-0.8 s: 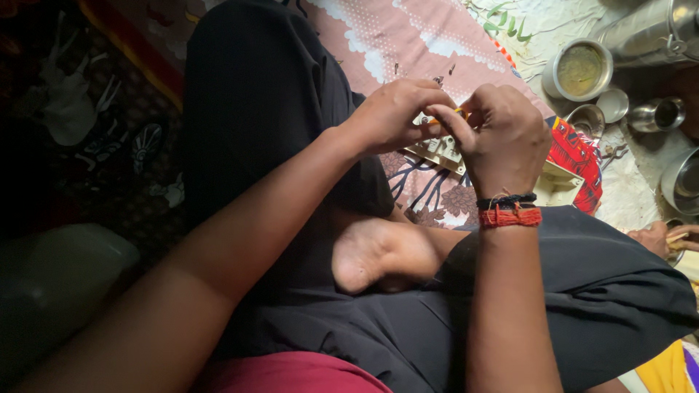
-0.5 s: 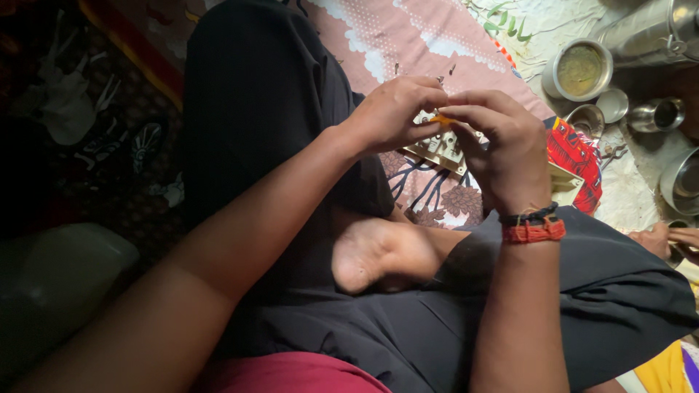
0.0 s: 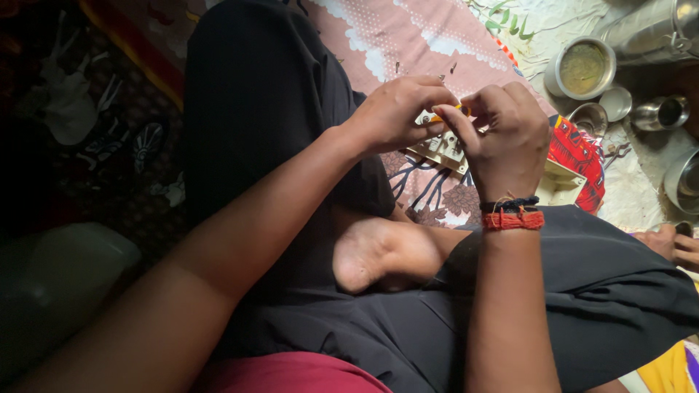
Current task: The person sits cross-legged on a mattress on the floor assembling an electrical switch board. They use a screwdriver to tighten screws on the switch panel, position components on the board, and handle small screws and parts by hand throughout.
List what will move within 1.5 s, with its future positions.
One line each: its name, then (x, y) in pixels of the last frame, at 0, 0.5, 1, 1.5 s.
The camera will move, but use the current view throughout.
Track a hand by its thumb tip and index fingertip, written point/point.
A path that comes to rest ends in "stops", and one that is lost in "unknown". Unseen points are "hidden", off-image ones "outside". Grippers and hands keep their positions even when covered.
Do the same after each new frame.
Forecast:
right hand: (440, 106)/(467, 106) (446, 112)/(461, 100) (455, 118)/(454, 97) (445, 120)/(455, 95)

